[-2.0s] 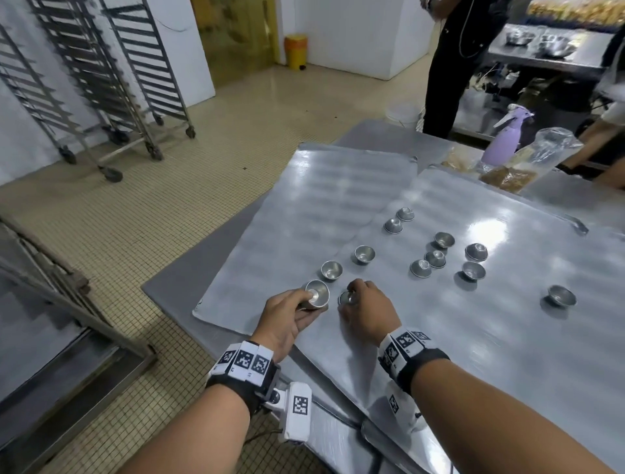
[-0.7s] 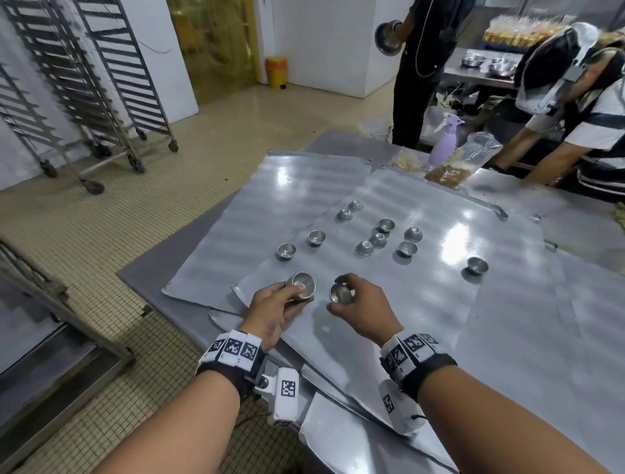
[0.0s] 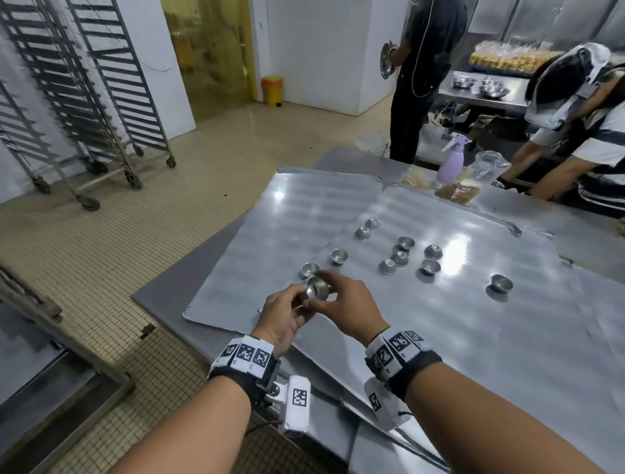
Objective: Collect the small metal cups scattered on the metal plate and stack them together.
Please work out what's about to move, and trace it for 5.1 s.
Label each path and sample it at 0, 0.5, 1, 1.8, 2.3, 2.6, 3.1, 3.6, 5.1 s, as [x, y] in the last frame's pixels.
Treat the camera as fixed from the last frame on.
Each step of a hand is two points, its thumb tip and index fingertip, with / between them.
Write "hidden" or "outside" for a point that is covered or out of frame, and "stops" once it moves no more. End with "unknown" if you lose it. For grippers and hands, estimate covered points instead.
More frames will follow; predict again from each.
stack of small metal cups: [308, 294] [274, 267] [265, 269] [306, 267] [346, 287] [373, 302] [378, 296] [371, 296] [371, 296]
small metal cup: [310, 271] [310, 271] [308, 269] [345, 291] [394, 309] [418, 309] [426, 310] [422, 303] [419, 275]
small metal cup: [338, 257] [338, 257] [338, 257] [338, 257] [338, 257] [338, 257] [338, 257] [339, 257] [356, 268]
left hand: [305, 287]/[314, 289] [269, 263]/[275, 268] [260, 263]/[267, 269] [302, 261]/[307, 266] [344, 281]/[346, 287] [370, 299]/[369, 301] [383, 297]/[379, 299] [353, 263]/[345, 272] [349, 256]/[356, 264]
right hand: [303, 302]/[313, 273] [320, 271]/[326, 262] [303, 274]/[308, 262] [337, 295]/[344, 295] [387, 315]/[388, 313] [407, 313]/[413, 306] [415, 311]/[425, 300] [409, 301]/[424, 292] [407, 279]/[418, 261]

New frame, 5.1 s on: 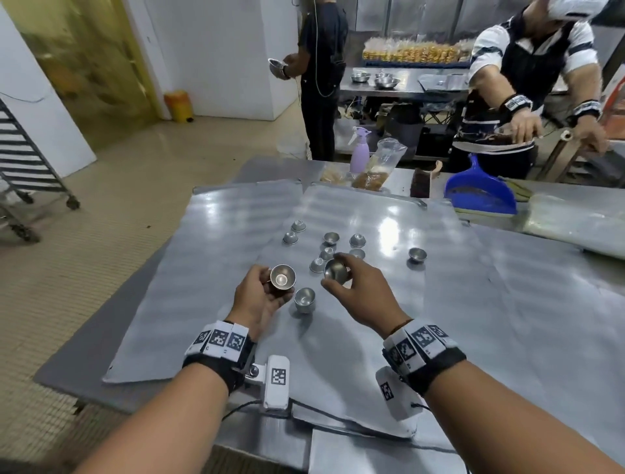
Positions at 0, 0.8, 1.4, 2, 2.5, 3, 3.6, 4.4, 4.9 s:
small metal cup: [282, 278] [369, 299] [370, 294] [362, 298] [368, 299] [357, 300] [354, 298] [354, 298] [366, 305]
small metal cup: [417, 255] [417, 255] [418, 254] [416, 265] [382, 295] hidden hidden hidden hidden
small metal cup: [357, 254] [357, 254] [357, 254] [357, 254] [357, 254] [357, 254] [357, 256] [393, 277] [377, 297]
left hand: [269, 269]/[277, 275] [367, 297]/[375, 303] [369, 283]/[373, 290] [358, 284]/[364, 292] [356, 287]/[373, 296] [361, 298]/[365, 300] [360, 295]/[359, 293] [347, 284]/[354, 292] [366, 292]/[378, 297]
right hand: [325, 278]/[333, 257] [413, 295]/[410, 282] [418, 258]/[422, 255] [414, 265]/[420, 266] [383, 304]/[382, 279] [392, 296]/[382, 274] [356, 260]/[355, 244] [389, 282]/[390, 268] [373, 307]/[372, 280]

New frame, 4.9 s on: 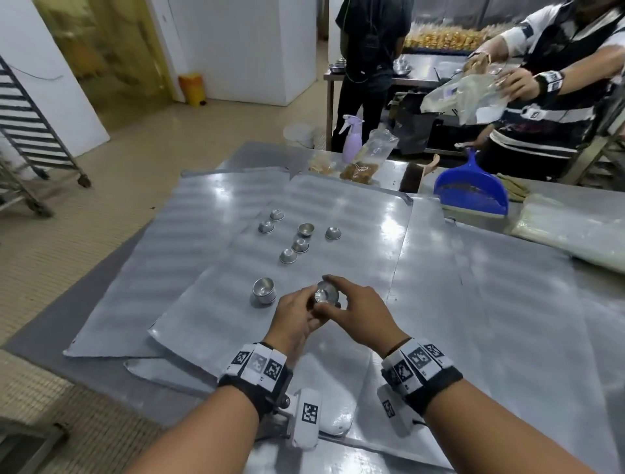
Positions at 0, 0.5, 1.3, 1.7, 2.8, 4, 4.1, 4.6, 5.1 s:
small metal cup: [318, 300] [264, 259] [242, 259] [253, 255] [255, 231] [264, 241] [263, 242] [261, 244] [258, 242]
small metal cup: [288, 255] [288, 255] [290, 259] [298, 262] [263, 226] hidden hidden hidden hidden
small metal cup: [300, 244] [300, 244] [300, 244] [300, 244] hidden [303, 250] [304, 249] [306, 256] [308, 256]
left hand: [314, 287]/[326, 292] [256, 250]/[266, 256] [239, 249]/[245, 255] [251, 249]/[256, 255] [254, 223]/[261, 227] [259, 233]/[268, 238] [259, 234]/[267, 239] [263, 244]/[267, 246] [260, 238]/[263, 242]
right hand: [317, 303]/[323, 275] [315, 253]/[316, 247] [286, 261]/[286, 253] [291, 267]/[297, 259] [250, 233]/[263, 217] [301, 248]/[305, 246] [301, 250]/[305, 244] [297, 258]/[303, 253] [296, 256]/[311, 249]

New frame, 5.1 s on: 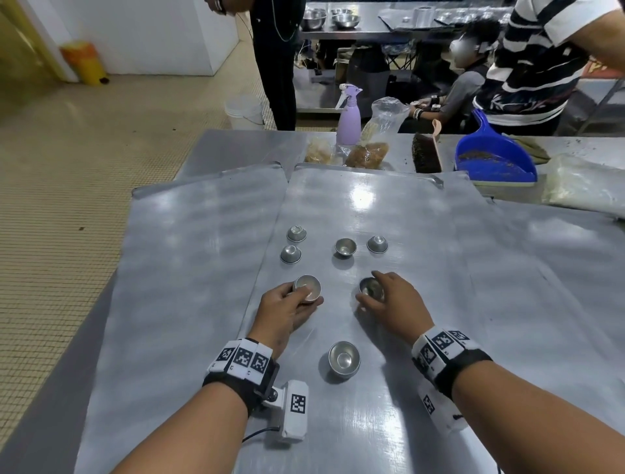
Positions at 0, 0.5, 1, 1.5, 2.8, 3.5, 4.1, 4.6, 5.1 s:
small metal cup: [307, 289] [314, 273] [315, 279] [320, 285] [315, 284] [303, 281] [299, 294] [295, 284] [280, 284]
small metal cup: [370, 288] [321, 267] hidden hidden hidden hidden hidden hidden hidden
small metal cup: [377, 244] [377, 244] [377, 245] [377, 253] [329, 277] hidden hidden hidden hidden
small metal cup: [345, 247] [345, 247] [345, 247] [345, 247] [345, 247] [345, 248] [349, 263] [305, 278] hidden
left hand: [309, 283]/[312, 285] [312, 266]/[322, 264] [313, 272]/[317, 274] [316, 278]/[321, 281] [305, 282]/[320, 282] [298, 276]/[305, 280] [303, 297]/[304, 289] [284, 274]/[299, 276] [271, 281]/[280, 283]
right hand: [359, 294]/[369, 277] [310, 280]/[315, 251] [381, 249]/[377, 243] [375, 258]/[379, 244] [320, 293]/[326, 262] [343, 256]/[346, 242] [339, 273]/[346, 264] [298, 293]/[296, 262] [311, 255]/[306, 246]

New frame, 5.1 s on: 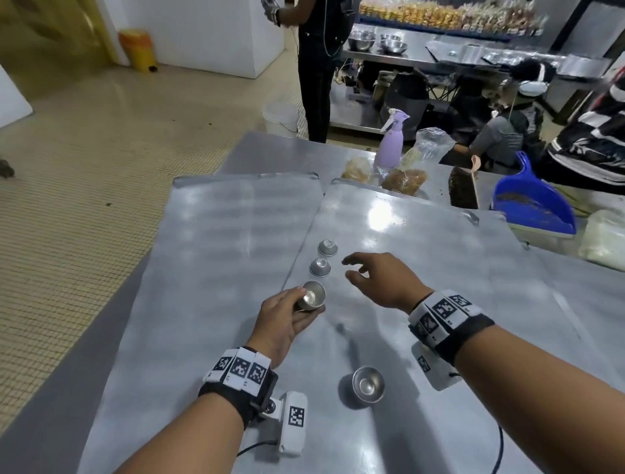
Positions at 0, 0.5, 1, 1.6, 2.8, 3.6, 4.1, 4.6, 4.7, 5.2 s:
small metal cup: [311, 296] [304, 300] [317, 298] [329, 302] [301, 293] [322, 326] [322, 328] [318, 318] [309, 321] [297, 356]
small metal cup: [320, 267] [324, 270] [356, 283] [377, 293] hidden hidden hidden hidden hidden hidden
small metal cup: [327, 247] [327, 247] [327, 247] [327, 247] [332, 251] [403, 336] [400, 326] hidden hidden hidden
left hand: [304, 291]/[311, 295] [297, 294]/[305, 297] [322, 299]/[322, 293] [336, 305]/[334, 299] [293, 291]/[300, 293] [327, 330]/[326, 321] [326, 332]/[325, 325] [314, 311]/[320, 312] [310, 316]/[313, 319] [324, 362]/[313, 354]
right hand: [347, 272]/[342, 262] [330, 279]/[322, 263] [356, 293]/[353, 280] [367, 302]/[371, 278] [330, 251]/[333, 246] [395, 341]/[394, 331] [386, 337]/[397, 310] [320, 333]/[330, 287] [349, 324]/[352, 293] [355, 406]/[359, 379]

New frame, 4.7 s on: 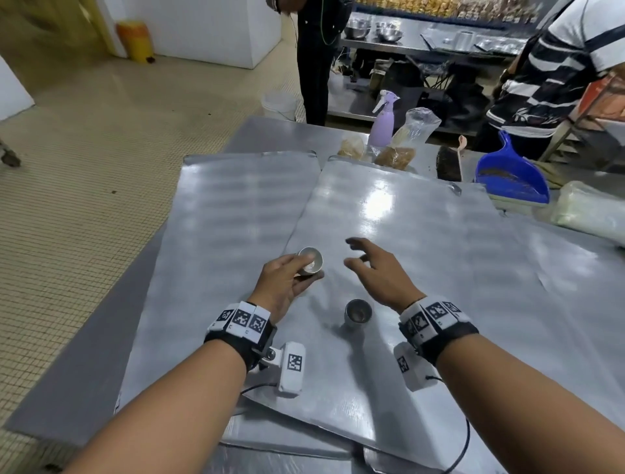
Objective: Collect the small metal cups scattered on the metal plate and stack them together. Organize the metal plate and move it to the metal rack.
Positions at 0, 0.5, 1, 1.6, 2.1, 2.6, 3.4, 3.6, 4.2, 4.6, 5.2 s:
stack of small metal cups: [357, 313] [358, 313] [397, 320] [592, 420] outside outside outside outside outside outside outside
small metal cup: [310, 261] [300, 290] [339, 307] [517, 393] outside outside outside outside outside outside outside
left hand: [310, 256]/[313, 260] [322, 292]/[313, 290] [356, 325]/[346, 300] [540, 423]/[522, 386] outside outside outside outside outside outside outside
right hand: [342, 258]/[345, 238] [348, 329]/[352, 310] [385, 336]/[390, 313] [564, 430]/[572, 406] outside outside outside outside outside outside outside

